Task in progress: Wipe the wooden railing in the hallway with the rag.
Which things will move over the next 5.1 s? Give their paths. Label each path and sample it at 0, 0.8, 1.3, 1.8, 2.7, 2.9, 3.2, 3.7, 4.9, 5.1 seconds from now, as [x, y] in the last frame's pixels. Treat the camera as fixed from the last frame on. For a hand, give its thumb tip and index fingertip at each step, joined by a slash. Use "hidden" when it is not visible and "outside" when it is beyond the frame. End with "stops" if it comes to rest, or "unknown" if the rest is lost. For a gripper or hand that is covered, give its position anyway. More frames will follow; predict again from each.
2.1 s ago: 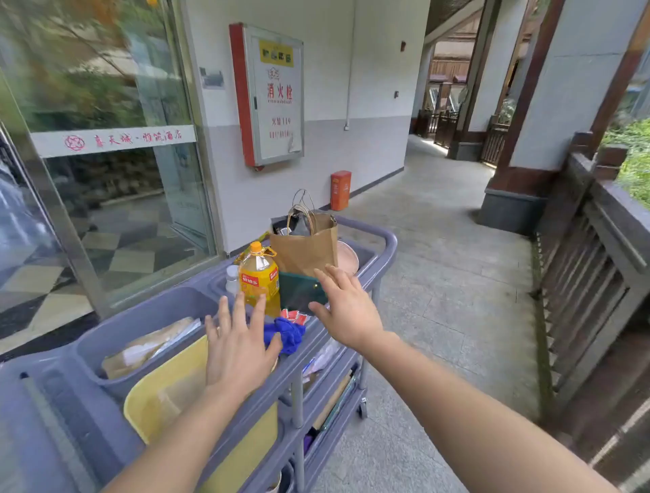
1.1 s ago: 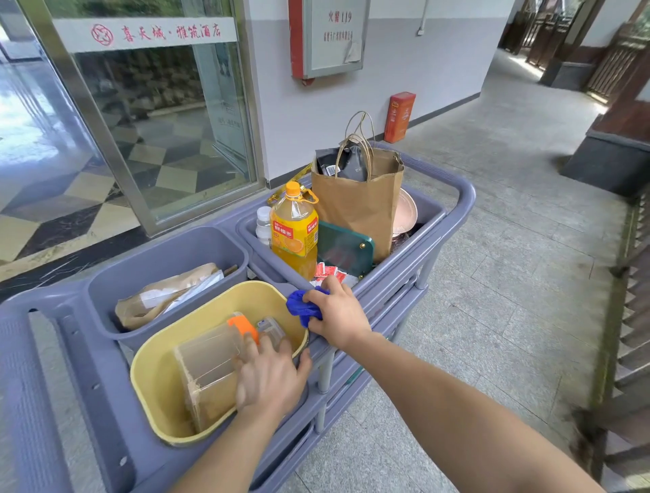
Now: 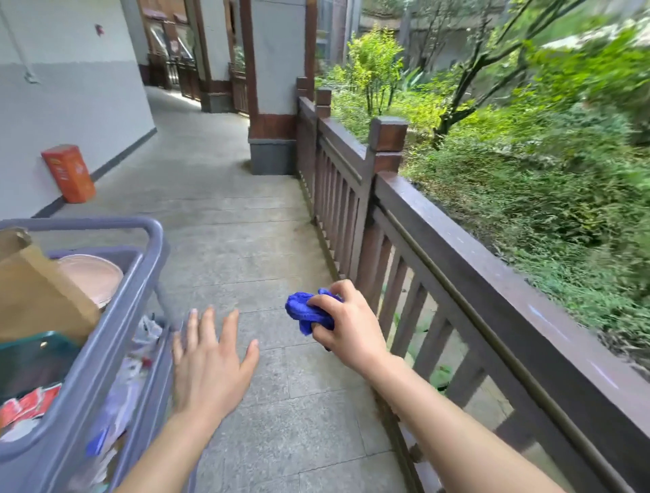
blue rag: [311, 310] [610, 342] outside outside outside [638, 401] [627, 391] [580, 354] [550, 318] [529, 310]
left hand: [254, 342]/[233, 323] [530, 333]/[518, 305] [625, 395]/[634, 373] [620, 398]/[621, 377] [602, 364]/[610, 350] [544, 315]/[545, 306] [537, 315]/[544, 305] [536, 317]/[543, 306] [509, 286]/[517, 281] [474, 248]/[476, 244]
right hand: [317, 327]/[311, 305] [611, 360]/[617, 336] outside outside [642, 421]/outside [630, 402]/[643, 385] [619, 391]/[633, 375] [567, 358]/[579, 344] [546, 317]/[552, 307] [519, 313]/[525, 300]

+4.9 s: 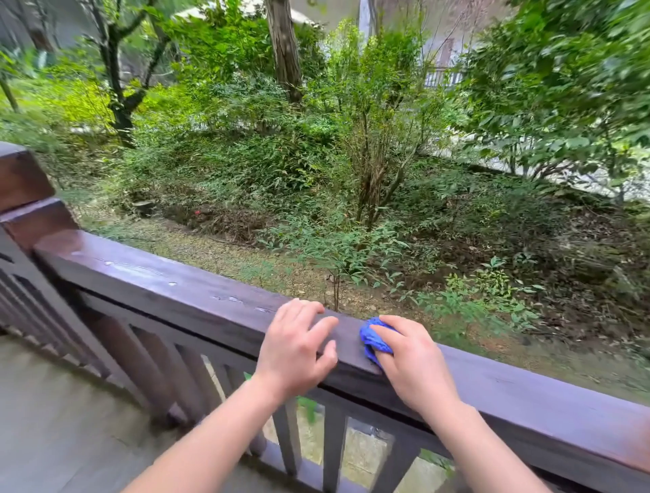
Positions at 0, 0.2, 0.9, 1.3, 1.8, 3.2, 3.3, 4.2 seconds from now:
blue rag: [377, 338] [353, 341] [318, 330] [316, 319] [292, 307] [230, 289] [225, 285] [168, 285]
left hand: [329, 342]/[330, 324] [259, 308]/[257, 295] [232, 303]/[232, 288] [231, 302]/[232, 289] [231, 301]/[232, 288] [158, 276]/[160, 267] stops
right hand: [379, 349]/[374, 331] [356, 362]/[350, 340] [319, 350]/[317, 325] [316, 331]/[317, 312] [287, 316]/[291, 302] [228, 298]/[232, 282] [219, 295]/[226, 280] [165, 299]/[167, 280]

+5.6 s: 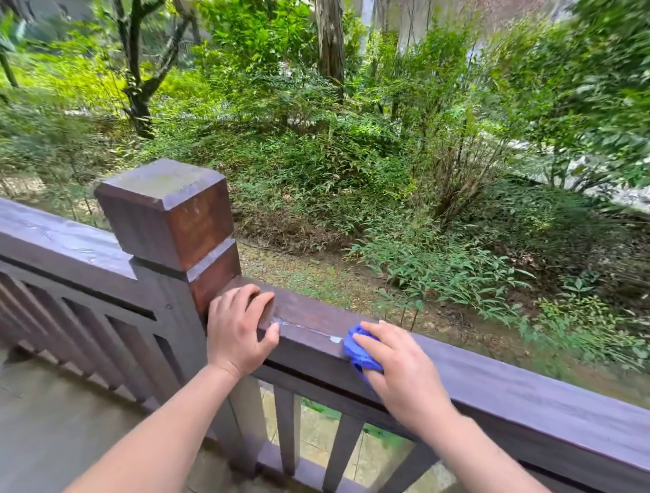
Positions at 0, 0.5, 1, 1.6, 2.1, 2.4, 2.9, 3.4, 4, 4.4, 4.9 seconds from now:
blue rag: [362, 350] [346, 322] [313, 326] [269, 325] [269, 301] [242, 316] [251, 316] [257, 311] [284, 341] [192, 335] [3, 308]
left hand: [274, 321]/[267, 302] [272, 324]/[266, 302] [248, 301]/[254, 270] [195, 210]/[191, 184] [195, 205]/[194, 181] [193, 201]/[192, 178] [194, 202]/[192, 180] [191, 204]/[193, 181] [170, 261]/[165, 216] [64, 329]/[57, 287] outside
right hand: [369, 370]/[358, 342] [346, 325]/[342, 308] [318, 340]/[310, 317] [275, 343]/[266, 325] [273, 309]/[265, 291] [257, 331]/[239, 316] [261, 330]/[245, 313] [262, 329]/[254, 310] [284, 340]/[291, 342] [192, 336]/[180, 322] outside

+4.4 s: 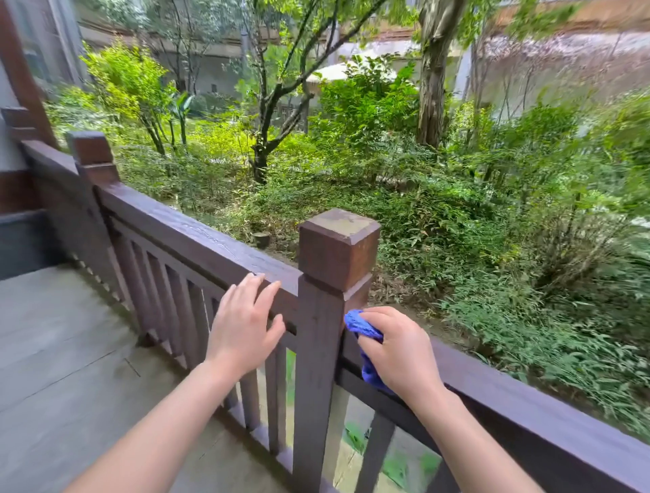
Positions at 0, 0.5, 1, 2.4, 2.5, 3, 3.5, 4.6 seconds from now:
blue rag: [366, 338] [243, 294] [238, 263] [279, 268] [297, 254] [273, 259] [236, 249] [217, 238]
left hand: [275, 315]/[272, 286] [183, 290]/[186, 261] [181, 258]/[187, 239] [217, 243]/[223, 240] [218, 243]/[223, 239] [217, 242]/[223, 240] [218, 245]/[222, 242] [177, 221]/[183, 219]
right hand: [367, 339]/[356, 327] [241, 294]/[237, 282] [238, 263]/[236, 252] [277, 271]/[282, 267] [298, 256]/[302, 252] [265, 259]/[273, 260] [225, 251]/[232, 253] [212, 239]/[216, 239]

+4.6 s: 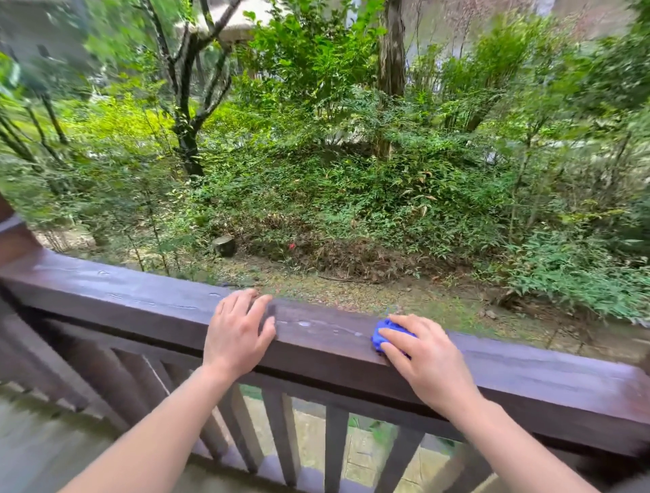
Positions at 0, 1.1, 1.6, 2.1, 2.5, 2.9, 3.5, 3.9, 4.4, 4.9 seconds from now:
blue rag: [391, 336] [345, 315] [306, 327] [285, 314] [272, 308] [262, 305] [229, 313] [222, 304] [215, 300] [164, 296]
left hand: [267, 317]/[262, 304] [268, 318]/[268, 306] [269, 321]/[268, 306] [231, 312]/[232, 299] [189, 295]/[191, 290] [189, 296]/[191, 291] [188, 295]/[192, 291] [192, 305]/[192, 291] [197, 308]/[192, 291] [143, 285]/[148, 279]
right hand: [388, 344]/[384, 336] [337, 309]/[339, 305] [297, 344]/[294, 332] [286, 324]/[283, 315] [274, 314]/[273, 307] [261, 303]/[264, 298] [223, 328]/[224, 319] [218, 313]/[222, 307] [214, 304]/[214, 298] [160, 306]/[161, 300]

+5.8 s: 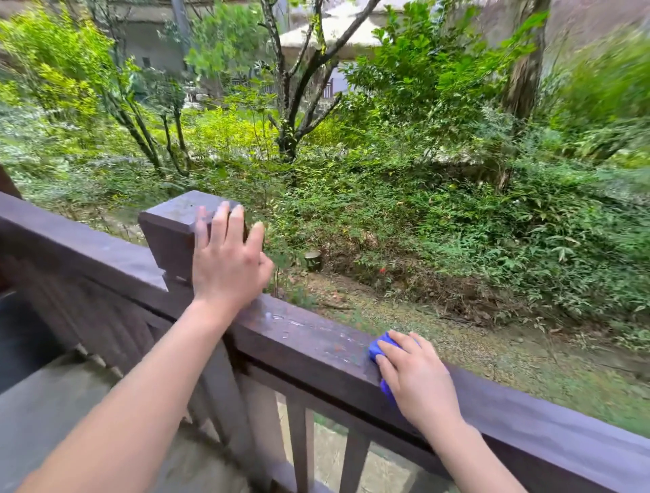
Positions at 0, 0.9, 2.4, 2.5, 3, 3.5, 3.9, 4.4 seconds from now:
blue rag: [387, 354] [334, 341] [282, 314] [273, 322] [257, 311] [258, 305] [274, 326] [334, 355]
left hand: [253, 254]/[251, 229] [227, 216]/[225, 204] [227, 213]/[225, 203] [226, 212]/[223, 203] [226, 212]/[225, 205] [226, 212]/[225, 205] [226, 214]/[224, 207] [233, 231]/[223, 210]
right hand: [384, 363]/[385, 356] [319, 367]/[328, 354] [272, 315]/[275, 319] [266, 335]/[271, 335] [236, 337]/[254, 323] [242, 306]/[253, 312] [267, 326]/[272, 324] [328, 343]/[329, 337]

